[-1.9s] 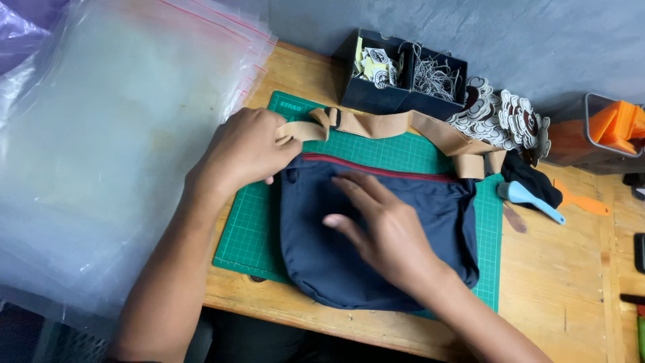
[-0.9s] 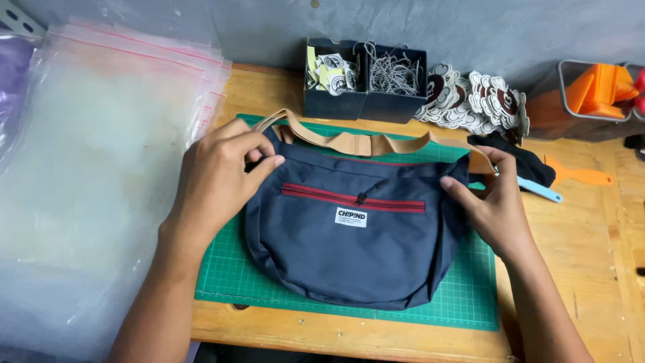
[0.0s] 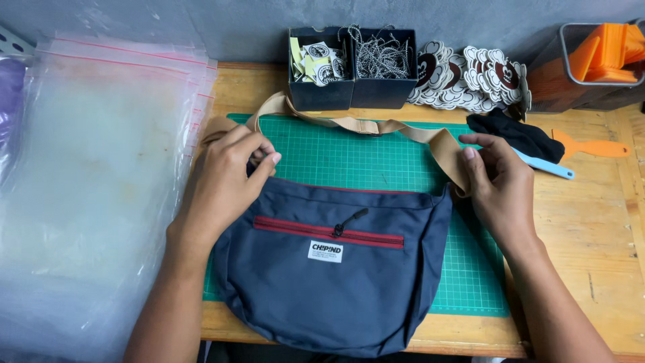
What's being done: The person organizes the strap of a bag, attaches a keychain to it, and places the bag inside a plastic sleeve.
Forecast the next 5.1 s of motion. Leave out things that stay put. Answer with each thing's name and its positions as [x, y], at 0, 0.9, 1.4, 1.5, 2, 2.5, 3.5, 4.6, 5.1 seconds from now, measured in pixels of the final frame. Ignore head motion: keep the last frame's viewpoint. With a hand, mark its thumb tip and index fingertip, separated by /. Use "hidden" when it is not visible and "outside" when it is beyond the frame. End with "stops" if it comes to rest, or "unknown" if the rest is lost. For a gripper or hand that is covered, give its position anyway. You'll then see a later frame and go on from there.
navy bag with tan strap: [331, 262] [338, 268] [354, 283] stops
left hand: [275, 154]/[270, 161] [260, 124]/[244, 150] [239, 127]/[198, 123] [228, 117]/[205, 123] [220, 131]/[191, 166] [231, 162]/[222, 147] [212, 147]/[213, 138] [322, 168]/[328, 165] [331, 176]/[338, 168]
right hand: [469, 150]/[462, 141] [459, 165]/[443, 137] [462, 165]/[429, 151] [464, 170]/[427, 153] [457, 166]/[429, 152] [452, 162]/[428, 151] [443, 150]/[438, 132] [372, 172]/[363, 143] [359, 186]/[358, 153]

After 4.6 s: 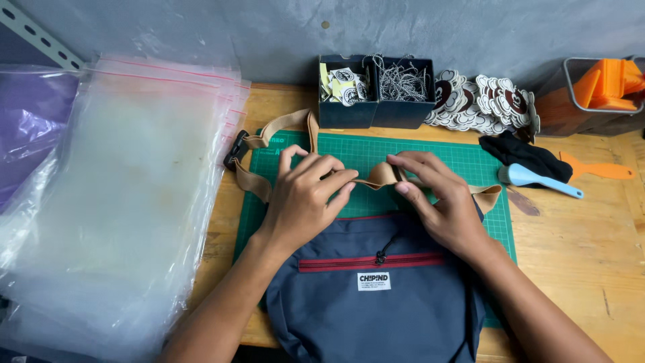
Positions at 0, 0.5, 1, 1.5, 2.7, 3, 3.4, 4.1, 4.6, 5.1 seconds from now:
navy bag with tan strap: [375, 287] [379, 288] [382, 287] [383, 289] [391, 259] [404, 256] [399, 232] [412, 237] [400, 253] [360, 279]
left hand: [350, 180]/[355, 177] [358, 188]/[366, 180] [366, 188]/[367, 186] [347, 152]/[349, 153] [230, 124]/[226, 111] [239, 126]/[241, 111] [201, 95]/[194, 91] [225, 102]/[240, 104] [262, 118]/[249, 101] [248, 118]/[246, 116]
right hand: [397, 185]/[389, 158] [386, 197]/[387, 166] [390, 197]/[392, 167] [409, 170]/[419, 127] [512, 128]/[487, 126] [527, 126]/[503, 116] [546, 121]/[521, 114] [551, 126]/[523, 132] [464, 189]/[462, 177] [456, 200]/[465, 194]

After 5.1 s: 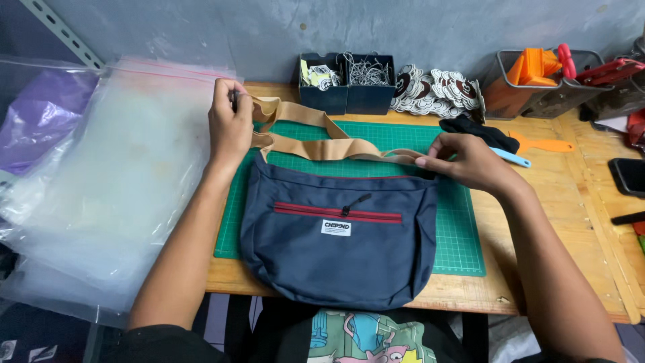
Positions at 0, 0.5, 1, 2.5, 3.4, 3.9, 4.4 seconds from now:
navy bag with tan strap: [339, 237] [356, 232] [349, 236] [358, 232] [356, 239] [355, 240] [351, 241]
left hand: [242, 96]/[241, 95] [198, 69]/[200, 83] [180, 75]/[192, 87] [213, 98]/[208, 89] [332, 169]/[353, 132] [339, 177]/[334, 176] [325, 184]/[315, 175]
right hand: [420, 164]/[428, 161] [455, 153]/[478, 160] [460, 176]/[446, 167] [457, 156]/[448, 154] [401, 177]/[400, 183] [371, 141]/[349, 148] [356, 134]/[339, 143]

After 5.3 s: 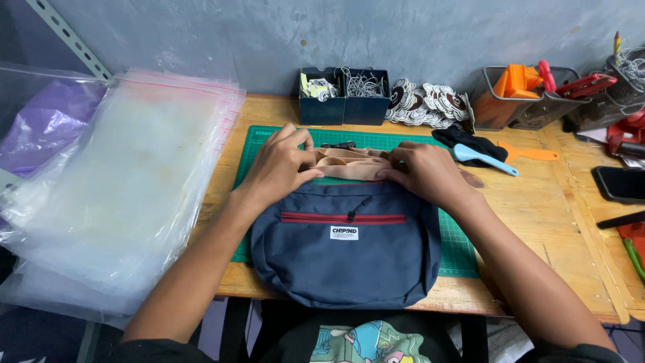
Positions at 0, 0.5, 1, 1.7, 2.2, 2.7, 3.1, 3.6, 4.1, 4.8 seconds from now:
navy bag with tan strap: [345, 242] [344, 241] [343, 240] [342, 237] [340, 233] stops
left hand: [317, 176]/[306, 171] [319, 171]/[302, 170] [314, 163]/[318, 164] [305, 165]/[301, 165] [306, 161]/[300, 162] [307, 162]/[307, 158] [316, 171]/[315, 152] [344, 123]/[343, 115] [352, 93]/[351, 95] [382, 61]/[374, 76]
right hand: [384, 177]/[396, 168] [386, 172]/[400, 172] [385, 166]/[392, 165] [384, 172]/[387, 165] [388, 167]/[390, 163] [392, 164]/[392, 161] [390, 169]/[388, 153] [377, 110]/[379, 105] [366, 100]/[362, 104] [384, 48]/[381, 45]

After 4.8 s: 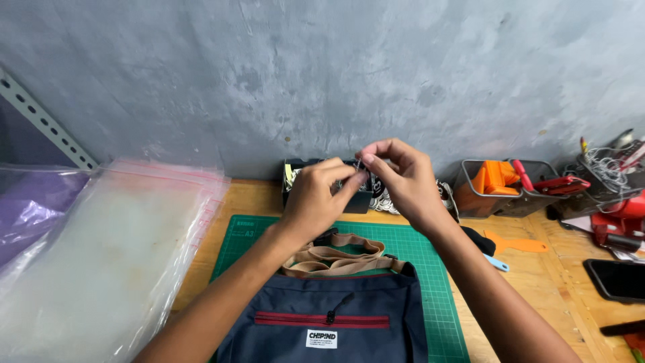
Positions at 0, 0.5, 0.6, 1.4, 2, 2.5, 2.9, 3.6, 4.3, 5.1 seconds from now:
thin keychain cord: [359, 166] [398, 268] [400, 267] hidden hidden hidden hidden hidden hidden hidden
left hand: [361, 175]/[354, 187] [405, 284]/[387, 292] [409, 286]/[392, 287] [400, 291]/[397, 294] [389, 285]/[394, 280] [395, 285]/[397, 291] [398, 292]/[397, 288] [290, 262]/[284, 261] [243, 267]/[245, 266] [238, 254]/[241, 258]
right hand: [363, 159]/[361, 155] [397, 277]/[388, 264] [400, 268]/[397, 263] [408, 271]/[405, 275] [398, 267]/[392, 265] [405, 267]/[399, 265] [404, 270]/[398, 266] [360, 285]/[358, 280] [263, 280]/[253, 274] [304, 270]/[305, 271]

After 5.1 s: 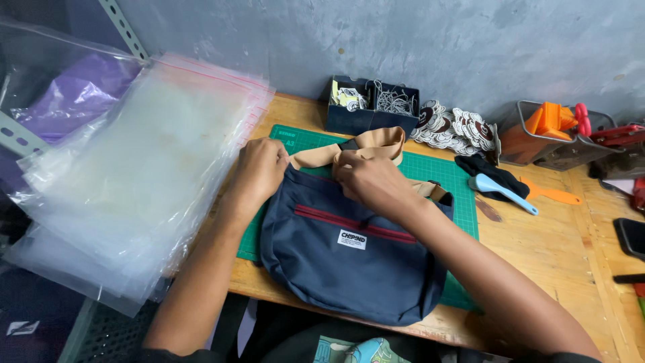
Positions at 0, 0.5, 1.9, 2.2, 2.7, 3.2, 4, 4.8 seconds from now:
navy bag with tan strap: [352, 248] [364, 243] [354, 247] stops
thin keychain cord: hidden hidden hidden [454, 224] [448, 191] [455, 223] [454, 228] [452, 229]
left hand: [284, 158]/[286, 162] [289, 159]/[289, 160] [438, 197]/[431, 194] [435, 195]/[430, 193] [440, 202]/[436, 196] [432, 194]/[426, 194] [428, 185]/[428, 192] [431, 183]/[426, 187]
right hand: [345, 180]/[346, 182] [420, 201]/[430, 196] [447, 183]/[436, 185] [462, 171]/[448, 157] [462, 161]/[454, 153] [438, 185]/[453, 158] [443, 195]/[446, 194] [445, 198]/[443, 199]

